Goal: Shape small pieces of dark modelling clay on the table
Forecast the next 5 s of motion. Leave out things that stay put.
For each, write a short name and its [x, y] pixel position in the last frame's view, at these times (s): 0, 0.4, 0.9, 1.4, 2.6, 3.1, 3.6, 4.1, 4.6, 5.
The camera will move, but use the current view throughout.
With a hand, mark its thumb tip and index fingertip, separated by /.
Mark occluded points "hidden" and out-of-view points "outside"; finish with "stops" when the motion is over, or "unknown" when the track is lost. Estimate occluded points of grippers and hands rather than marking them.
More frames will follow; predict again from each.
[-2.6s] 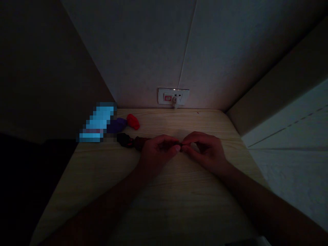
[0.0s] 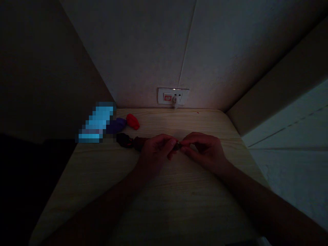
left hand: [178, 140]/[178, 143] [178, 140]/[178, 146] [179, 147]/[179, 141] stops

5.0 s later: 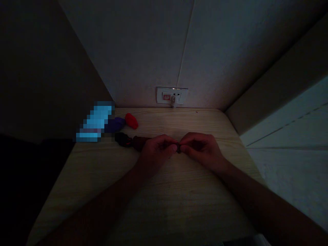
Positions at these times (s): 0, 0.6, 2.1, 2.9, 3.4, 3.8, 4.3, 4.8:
left hand: [178, 146]/[178, 146] [177, 145]/[177, 144] [175, 140]/[174, 143] [178, 143]/[175, 143] [179, 146]/[175, 142] [180, 147]/[175, 142] [180, 146]/[174, 143] [179, 145]/[173, 140]
right hand: [180, 151]/[180, 147] [180, 150]/[179, 145] [180, 150]/[179, 145] [180, 146]/[180, 144] [181, 143]/[181, 142] [181, 143]/[183, 143] [186, 142]/[183, 138] [177, 152]/[180, 142]

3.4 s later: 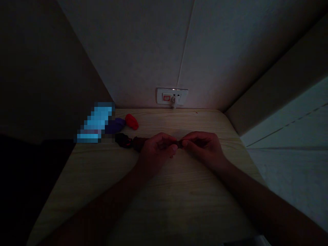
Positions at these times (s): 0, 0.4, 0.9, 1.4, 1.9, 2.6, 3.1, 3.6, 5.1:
left hand: [179, 147]/[175, 143] [180, 148]/[175, 143] [180, 147]/[174, 143] [179, 146]/[173, 141] [181, 146]/[177, 135] [180, 145]/[173, 136] [178, 146]/[176, 135] [167, 142]/[166, 137] [180, 145]/[178, 139]
right hand: [181, 144]/[181, 143] [181, 144]/[183, 144] [186, 142]/[183, 138] [177, 153]/[180, 143] [179, 151]/[184, 135] [178, 152]/[181, 134] [178, 151]/[182, 138] [175, 150]/[177, 142] [177, 155]/[183, 131]

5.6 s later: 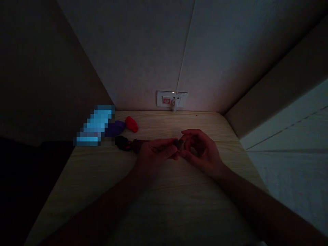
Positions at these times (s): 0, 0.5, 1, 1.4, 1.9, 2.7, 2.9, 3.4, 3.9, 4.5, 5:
left hand: [179, 147]/[177, 140] [182, 155]/[174, 143] [177, 144]/[176, 139] [180, 145]/[179, 146] [181, 147]/[177, 144] [183, 150]/[178, 146] [182, 150]/[178, 144] [181, 148]/[177, 142] [181, 148]/[175, 141] [181, 148]/[176, 143] [181, 145]/[176, 145]
right hand: [179, 155]/[183, 133] [179, 153]/[182, 134] [180, 153]/[182, 134] [178, 156]/[181, 138] [179, 152]/[181, 136] [181, 150]/[179, 137] [184, 148]/[180, 137] [180, 149]/[180, 143] [181, 149]/[181, 144] [180, 150]/[182, 147] [179, 151]/[181, 146]

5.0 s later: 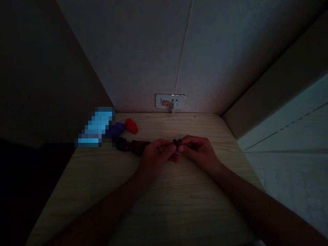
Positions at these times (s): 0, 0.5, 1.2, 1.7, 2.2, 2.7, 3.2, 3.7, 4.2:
left hand: [178, 146]/[174, 146] [178, 145]/[174, 145] [178, 146]/[174, 144] [179, 147]/[175, 145] [179, 148]/[173, 140] [178, 148]/[174, 138] [178, 148]/[175, 139] stops
right hand: [177, 152]/[179, 147] [178, 150]/[179, 144] [179, 150]/[178, 137] [178, 151]/[180, 133] [179, 149]/[180, 133] [179, 150]/[181, 134] [179, 150]/[181, 136] [178, 152]/[181, 138] [178, 152]/[178, 137]

